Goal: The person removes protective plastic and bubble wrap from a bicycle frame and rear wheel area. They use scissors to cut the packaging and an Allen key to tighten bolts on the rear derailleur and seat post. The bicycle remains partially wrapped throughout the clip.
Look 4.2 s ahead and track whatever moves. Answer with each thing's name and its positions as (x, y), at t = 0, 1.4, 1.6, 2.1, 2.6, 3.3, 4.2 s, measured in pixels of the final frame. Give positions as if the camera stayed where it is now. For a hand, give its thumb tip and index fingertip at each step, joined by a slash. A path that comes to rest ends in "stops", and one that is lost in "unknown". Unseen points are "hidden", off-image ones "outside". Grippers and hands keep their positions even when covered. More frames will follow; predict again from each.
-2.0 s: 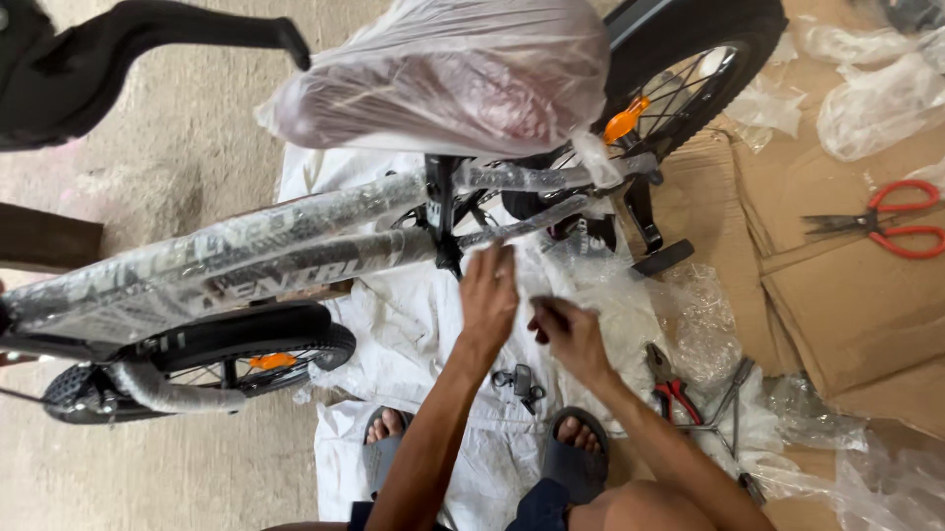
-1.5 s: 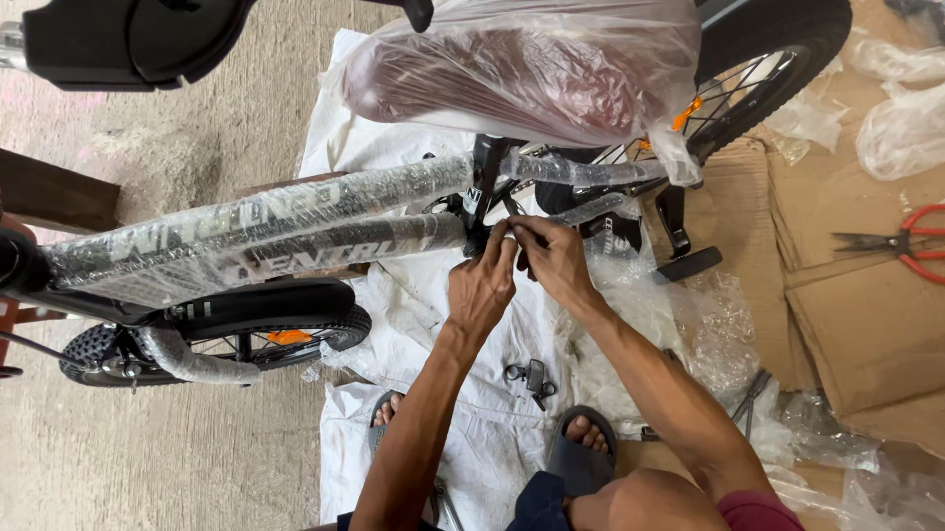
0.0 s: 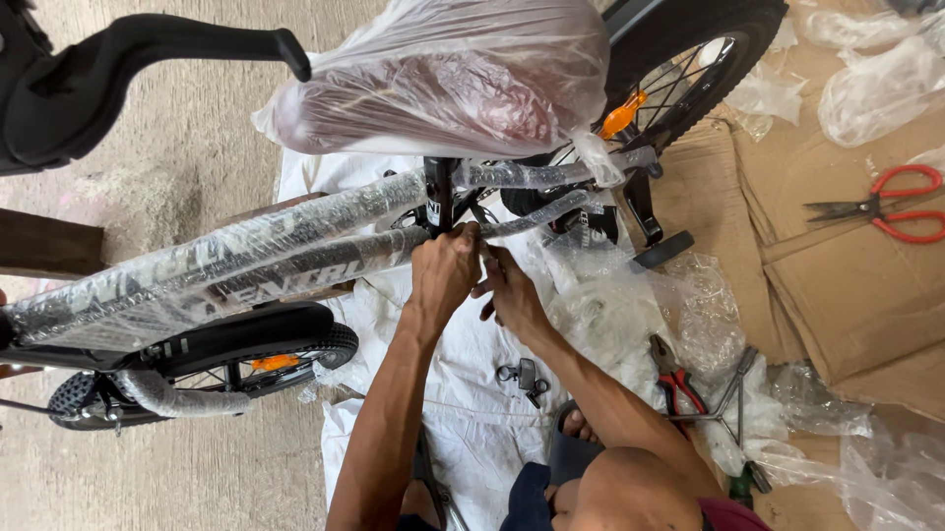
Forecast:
left hand: (471, 238)/(473, 236) (464, 257)/(457, 236) (460, 254)/(457, 239) (468, 248)/(463, 236) (464, 250)/(456, 231) (466, 240)/(467, 222) (484, 246)/(482, 230)
right hand: (489, 256)/(481, 249) (497, 246)/(479, 236) (494, 239)/(482, 233) (488, 249)/(482, 231) (484, 242)/(474, 235) (486, 239)/(481, 218) (489, 226)/(484, 221)

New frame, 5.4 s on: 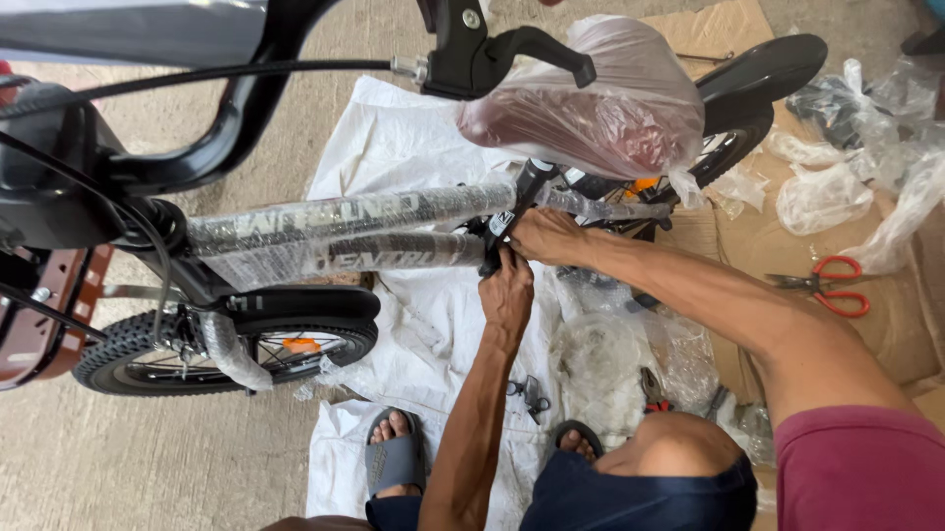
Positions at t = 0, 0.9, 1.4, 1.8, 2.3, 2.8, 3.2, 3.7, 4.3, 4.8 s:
left hand: (516, 267)/(511, 247) (521, 262)/(513, 241) (519, 262)/(512, 239) (516, 270)/(509, 242) (517, 273)/(510, 254) (506, 268)/(502, 255) (501, 271)/(499, 260) (488, 262)/(489, 264) (479, 260)/(482, 264) (487, 261)/(487, 269)
right hand: (517, 241)/(512, 238) (519, 244)/(516, 240) (520, 244)/(520, 243) (515, 240)/(521, 236) (512, 234)/(519, 235) (508, 230)/(516, 226) (517, 244)/(518, 239) (507, 234)/(506, 227) (496, 286)/(497, 285) (503, 278)/(514, 256)

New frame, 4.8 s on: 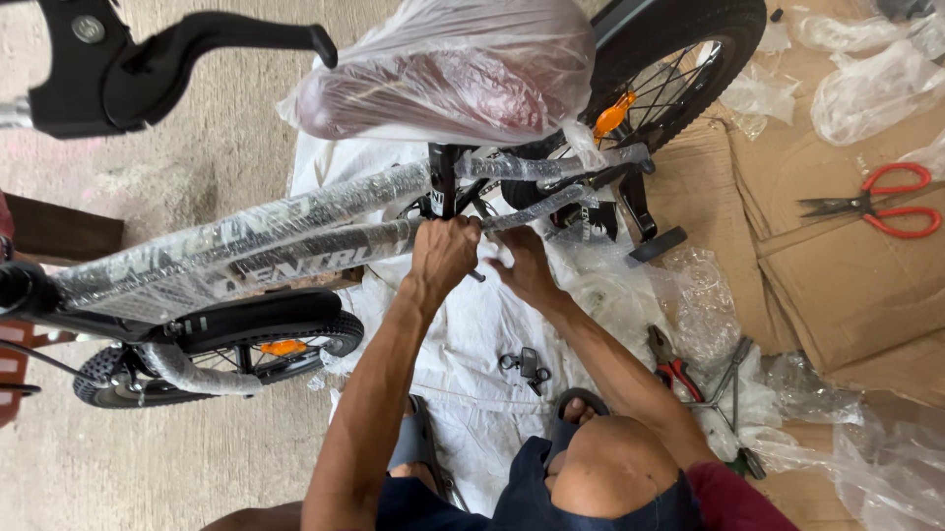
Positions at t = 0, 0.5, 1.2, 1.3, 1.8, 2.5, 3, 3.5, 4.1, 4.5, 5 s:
left hand: (466, 231)/(469, 239) (466, 244)/(465, 235) (463, 233)/(462, 232) (467, 236)/(464, 224) (466, 238)/(459, 227) (479, 232)/(470, 216) stops
right hand: (478, 249)/(484, 224) (484, 229)/(475, 221) (473, 242)/(468, 218) (469, 244)/(465, 217) (475, 234)/(470, 219) (504, 240)/(504, 216) (457, 201)/(459, 181) (461, 174)/(460, 183) (469, 179)/(468, 175) (475, 166)/(475, 161) (536, 312)/(537, 299)

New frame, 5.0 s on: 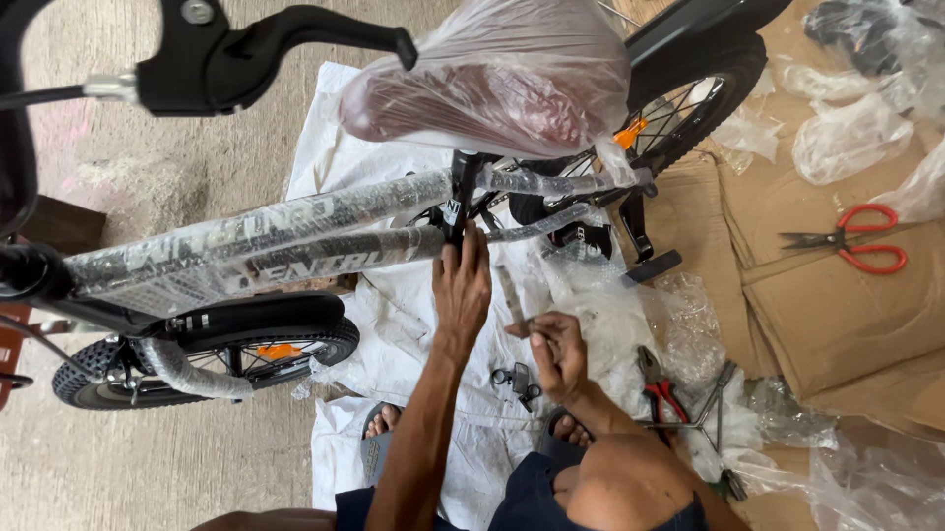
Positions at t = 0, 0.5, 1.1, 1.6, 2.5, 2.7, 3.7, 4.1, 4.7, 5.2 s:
partly wrapped child's bicycle: (440, 214) (440, 214) (440, 214) (436, 209) (268, 272) (131, 406) (605, 289) (497, 244) (420, 279) (420, 279)
left hand: (476, 259)/(475, 236) (504, 301)/(489, 288) (483, 250)/(481, 235) (498, 240)/(496, 235) outside outside outside outside/(669, 6) outside (603, 251)/(584, 221)
right hand: (536, 326)/(537, 314) (492, 251)/(490, 245) (489, 283)/(489, 283) (649, 179)/(645, 173) (527, 162)/(571, 193) (720, 503)/(759, 520) outside/(312, 510) (297, 390)/(309, 356) (659, 402)/(657, 370) (590, 473)/(589, 429)

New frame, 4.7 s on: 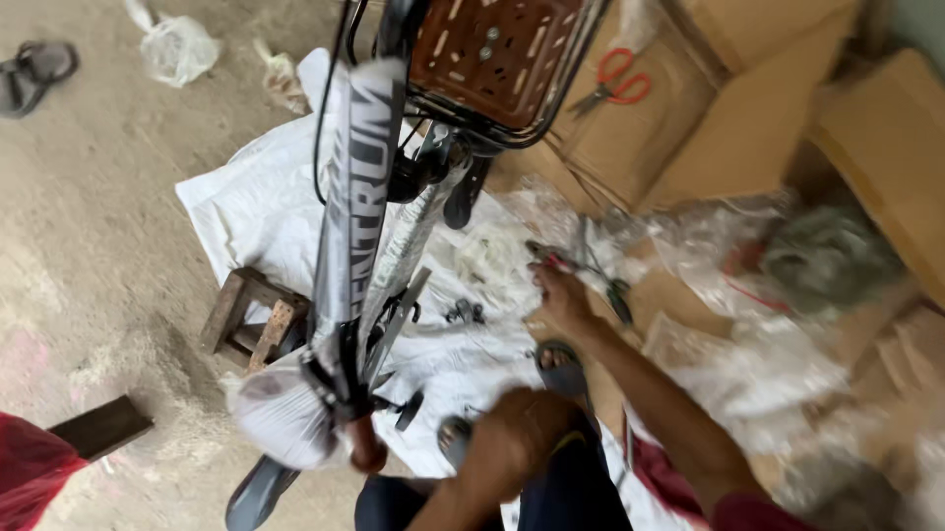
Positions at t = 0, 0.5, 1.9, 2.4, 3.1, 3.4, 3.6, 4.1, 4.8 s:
left hand: (536, 412)/(543, 388) (465, 199)/(441, 188) (373, 362)/(356, 356) (354, 372)/(344, 373) (376, 376)/(366, 365) (384, 366)/(363, 354) (375, 358)/(357, 336) (361, 355)/(333, 351) (360, 329)/(351, 321)
right hand: (538, 278)/(526, 262) (534, 333)/(518, 311) (371, 353)/(371, 346) (380, 319)/(384, 315) (352, 335)/(351, 333) (346, 327)/(350, 329) (342, 325)/(344, 327) (357, 326)/(345, 326) (348, 315)/(344, 317)

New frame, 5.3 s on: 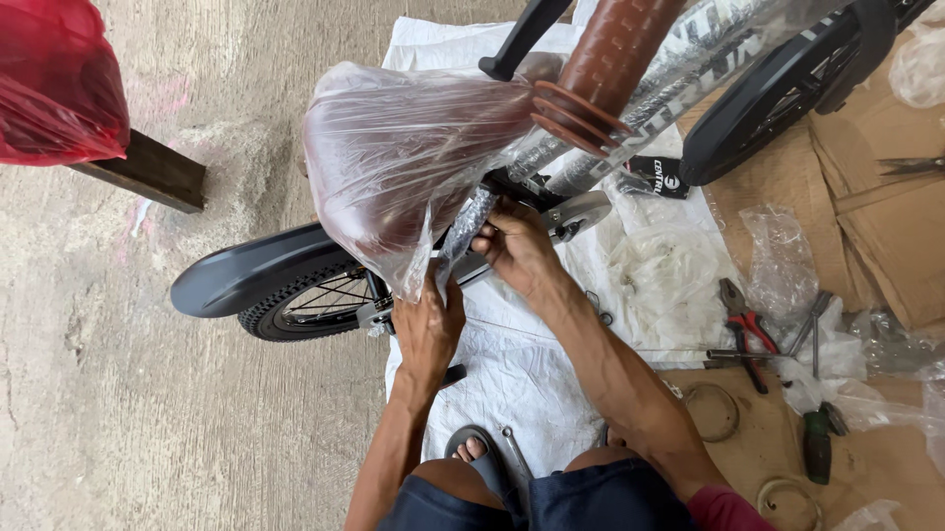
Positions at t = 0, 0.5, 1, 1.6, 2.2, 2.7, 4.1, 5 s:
coil of thin wire: (709, 412) (709, 412) (709, 412) (709, 412) (709, 412) (705, 413) (544, 288) hidden
left hand: (447, 280)/(437, 262) (455, 291)/(467, 267) (466, 252)/(470, 201) (484, 239)/(466, 203) (452, 223)/(452, 205) (454, 224)/(450, 212) (485, 238)/(467, 209) (482, 258)/(431, 226)
right hand: (485, 205)/(487, 204) (497, 201)/(492, 203) (494, 210)/(496, 200) (496, 212)/(494, 208) (553, 365)/(559, 361) (676, 421)/(683, 395) (544, 254)/(547, 254) (498, 230)/(485, 229)

